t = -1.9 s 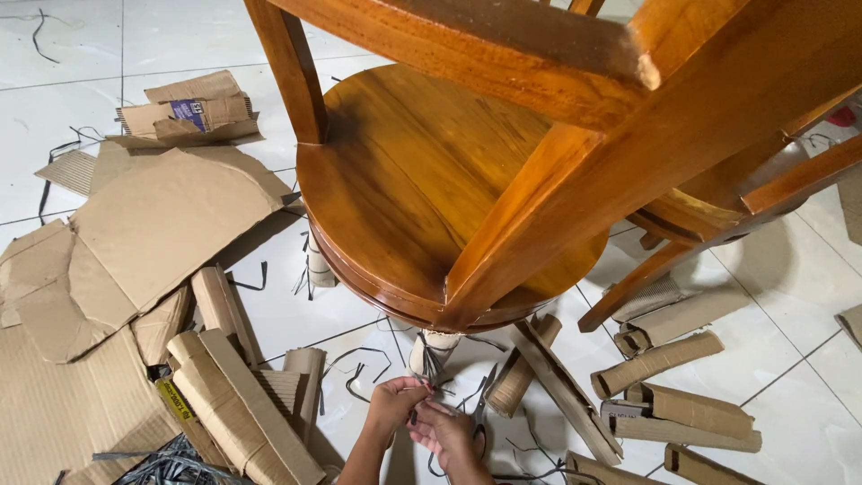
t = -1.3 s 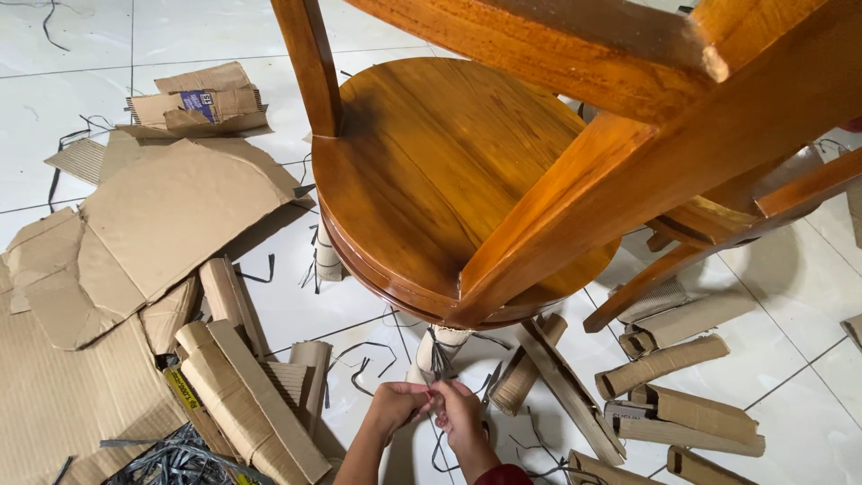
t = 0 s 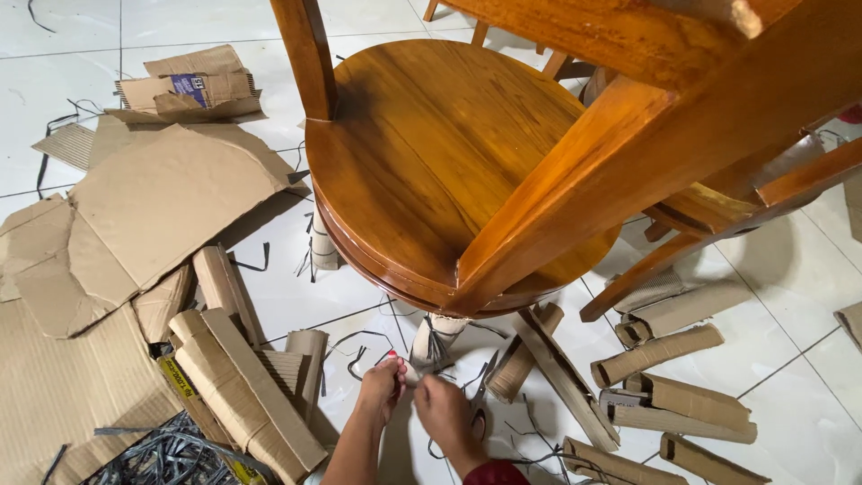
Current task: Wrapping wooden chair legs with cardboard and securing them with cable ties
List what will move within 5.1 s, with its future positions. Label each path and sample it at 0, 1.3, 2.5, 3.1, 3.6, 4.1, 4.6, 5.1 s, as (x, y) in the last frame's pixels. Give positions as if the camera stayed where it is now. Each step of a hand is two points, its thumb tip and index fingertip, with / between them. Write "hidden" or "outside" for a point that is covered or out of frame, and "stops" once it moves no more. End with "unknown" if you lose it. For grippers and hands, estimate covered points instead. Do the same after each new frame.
black plastic tie strip: (412, 373) (422, 376) (421, 366) stops
left hand: (392, 360)/(401, 359) (418, 370)/(417, 372) (410, 364)/(405, 375) (410, 365)/(400, 377) (409, 366)/(401, 371) (413, 367)/(406, 366) (417, 372)/(416, 368) (416, 373)/(414, 368)
right hand: (419, 387)/(422, 395) (420, 394)/(418, 406) (420, 374)/(422, 372) (422, 374)/(424, 369) (425, 370)/(429, 366) (426, 368)/(447, 356) (427, 372)/(454, 346) (424, 371)/(453, 344)

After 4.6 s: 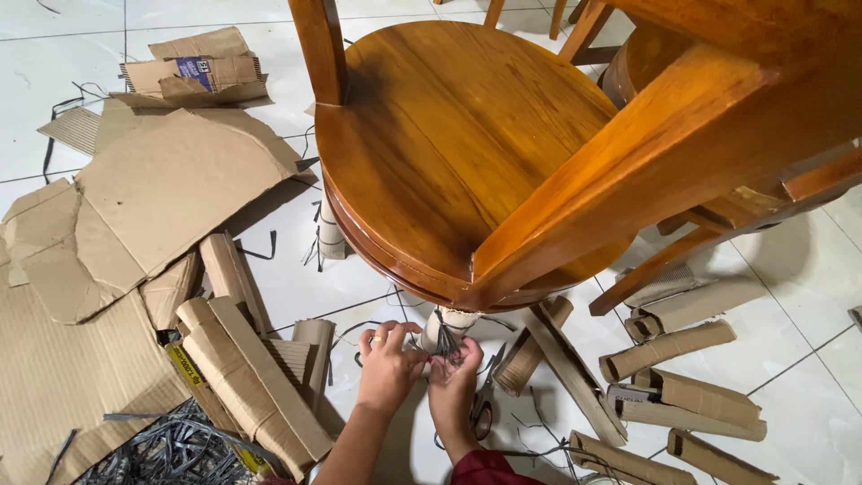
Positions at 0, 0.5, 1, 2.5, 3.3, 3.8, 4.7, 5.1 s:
left hand: (425, 365)/(424, 361) (424, 366)/(422, 361) (423, 358)/(415, 360) (420, 365)/(414, 358) (420, 370)/(417, 362) (419, 358)/(408, 349) (417, 350)/(413, 351) (411, 352)/(414, 363)
right hand: (434, 364)/(462, 339) (432, 363)/(461, 337) (431, 363)/(455, 341) (431, 362)/(435, 356) (440, 357)/(446, 353) (441, 363)/(448, 354) (442, 365)/(433, 364) (430, 362)/(420, 363)

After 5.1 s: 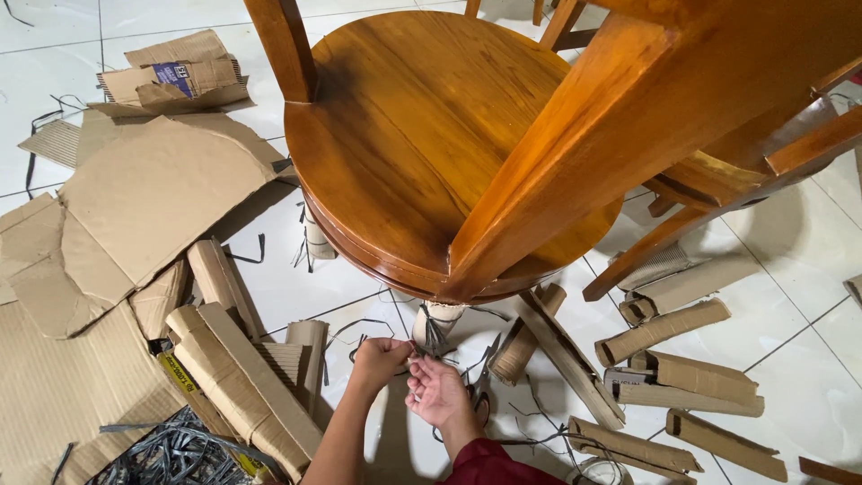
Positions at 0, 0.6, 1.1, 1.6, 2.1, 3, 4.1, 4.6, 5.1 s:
left hand: (406, 348)/(409, 358) (399, 340)/(398, 346) (395, 337)/(400, 337) (394, 339)/(399, 339) (395, 337)/(403, 334) (398, 335)/(401, 336) (403, 337)/(410, 337) (406, 334)/(408, 332) (399, 341)/(406, 343)
right hand: (426, 357)/(416, 359) (431, 358)/(433, 362) (434, 358)/(426, 359) (426, 356)/(425, 357) (416, 362)/(418, 354) (422, 355)/(418, 352) (431, 358)/(425, 362) (485, 400)/(483, 412) (458, 431)/(459, 419)

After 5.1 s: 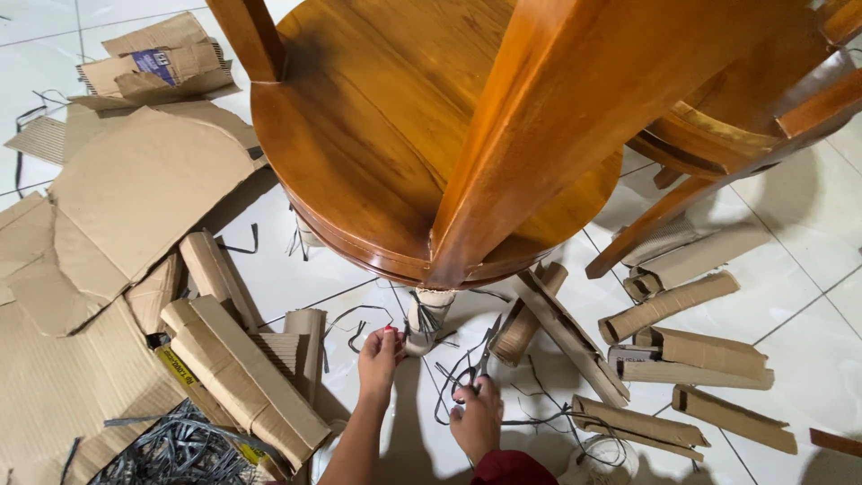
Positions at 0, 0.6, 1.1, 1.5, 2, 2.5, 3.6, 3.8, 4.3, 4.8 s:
black plastic tie strip: (443, 389) (434, 368) (425, 383) (424, 380) (417, 408) (419, 396) (360, 338) (366, 341) (374, 346) (382, 352)
left hand: (390, 329)/(398, 330) (404, 338)/(406, 330) (390, 365)/(395, 355) (388, 384)/(392, 374) (417, 380)/(424, 385) (404, 370)/(423, 358) (396, 332)/(405, 308) (397, 347)/(403, 340) (400, 363)/(405, 362) (412, 359)/(412, 359)
right hand: (458, 414)/(458, 403) (468, 354)/(466, 345) (452, 397)/(448, 391) (428, 456)/(434, 408) (436, 434)/(431, 427) (486, 379)/(484, 382) (469, 332)/(467, 331) (465, 340)/(465, 339) (432, 367)/(428, 366) (427, 368)/(425, 363)

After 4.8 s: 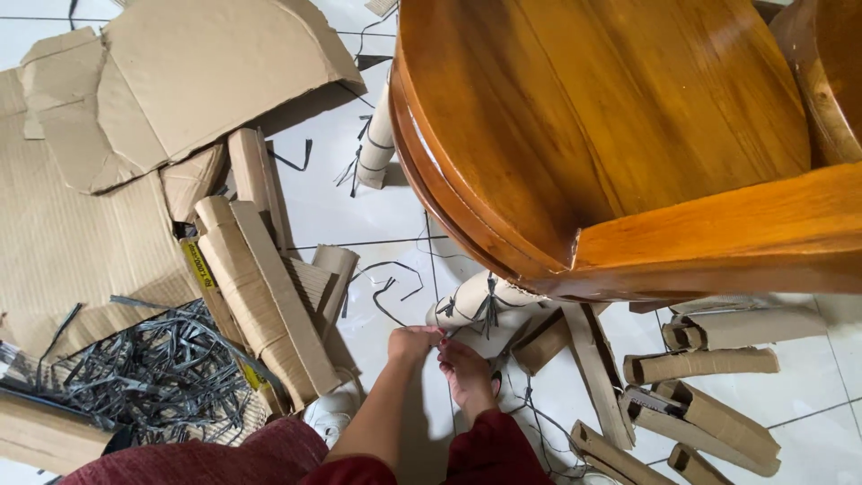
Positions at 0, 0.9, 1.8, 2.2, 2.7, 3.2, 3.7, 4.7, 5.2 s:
black plastic tie strip: (442, 337) (442, 334) (450, 340) (441, 336) (455, 339) (460, 336) (452, 335) (451, 341) (455, 342)
left hand: (438, 338)/(436, 338) (432, 332)/(432, 331) (438, 333)/(443, 336) (418, 328)/(420, 333) (438, 333)/(441, 338) (448, 337)/(450, 345) (436, 335)/(439, 341) (438, 342)/(440, 338) (446, 340)/(449, 339)
right hand: (446, 351)/(445, 345) (451, 349)/(449, 346) (455, 351)/(455, 342) (464, 352)/(460, 344) (469, 348)/(465, 343) (472, 348)/(464, 338) (468, 345)/(464, 343) (463, 356)/(456, 347) (454, 355)/(454, 349)

